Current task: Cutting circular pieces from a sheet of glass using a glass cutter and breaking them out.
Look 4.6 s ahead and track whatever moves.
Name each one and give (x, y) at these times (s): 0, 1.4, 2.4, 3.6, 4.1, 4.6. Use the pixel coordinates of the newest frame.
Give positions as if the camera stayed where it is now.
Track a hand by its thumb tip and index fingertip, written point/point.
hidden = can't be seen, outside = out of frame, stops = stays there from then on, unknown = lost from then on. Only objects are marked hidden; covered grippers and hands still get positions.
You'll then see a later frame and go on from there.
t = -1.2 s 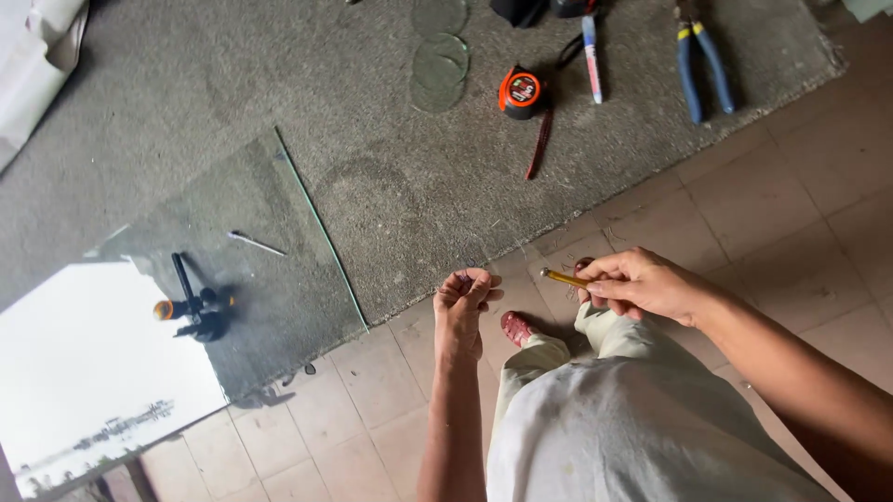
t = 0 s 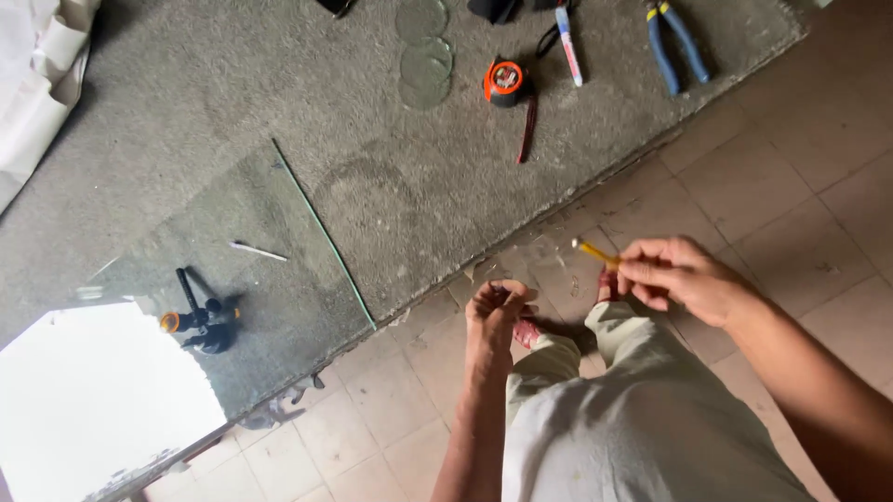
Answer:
yellow-handled glass cutter: (603, 257) (586, 219) (592, 238) (588, 230) (597, 241) (553, 65)
clear round glass piece: (527, 272) (534, 239) (521, 241) (536, 264) (487, 276) (492, 248)
left hand: (522, 284)/(519, 285) (536, 251)/(518, 260) (516, 251)/(512, 254) (516, 271)/(510, 275) (458, 270)/(452, 273) (470, 252)/(463, 253)
right hand: (617, 270)/(617, 282) (604, 226)/(597, 234) (615, 248)/(609, 254) (570, 250)/(588, 263) (595, 252)/(596, 249) (558, 87)/(552, 69)

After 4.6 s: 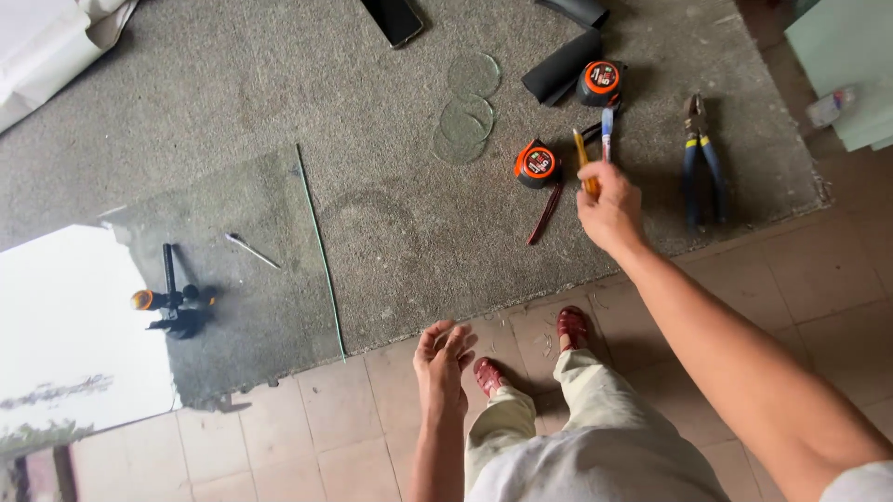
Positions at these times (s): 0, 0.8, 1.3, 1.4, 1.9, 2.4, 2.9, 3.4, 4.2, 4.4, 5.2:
yellow-handled glass cutter: (586, 167) (560, 149) stops
blue-handled pliers: (700, 158) (704, 203) (544, 364) (543, 361) (545, 358) (544, 356) (541, 367) (566, 358) (663, 152) (655, 107) (655, 107)
clear round glass piece: (481, 329) (483, 282) (498, 280) (499, 281) (502, 282) (501, 282) (499, 288) (503, 287) (461, 130) (464, 130) (469, 139)
left hand: (459, 328)/(452, 324) (474, 290)/(450, 279) (488, 284)/(462, 267) (490, 286)/(462, 266) (492, 284)/(462, 264) (491, 284)/(460, 264) (488, 285)/(461, 264) (487, 291)/(465, 272) (451, 148)/(426, 138) (462, 154)/(433, 148) (461, 144)/(435, 136)
right hand: (585, 194)/(584, 177) (697, 233)/(686, 249) (551, 389)/(542, 379) (549, 386)/(540, 375) (555, 386)/(547, 378) (551, 378)/(549, 377) (544, 391)/(542, 381) (572, 391)/(560, 372) (651, 202)/(666, 184) (625, 126)/(626, 102) (467, 65)/(470, 66)

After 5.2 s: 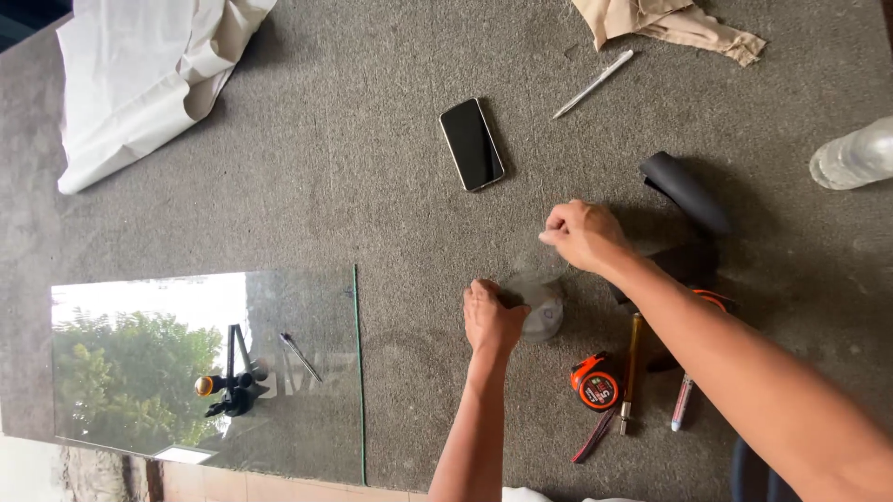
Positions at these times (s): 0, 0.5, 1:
left hand: (523, 313)/(497, 294) (523, 309)/(506, 310) (547, 280)/(528, 262)
right hand: (548, 238)/(551, 237) (510, 325)/(516, 326) (506, 319)/(516, 309)

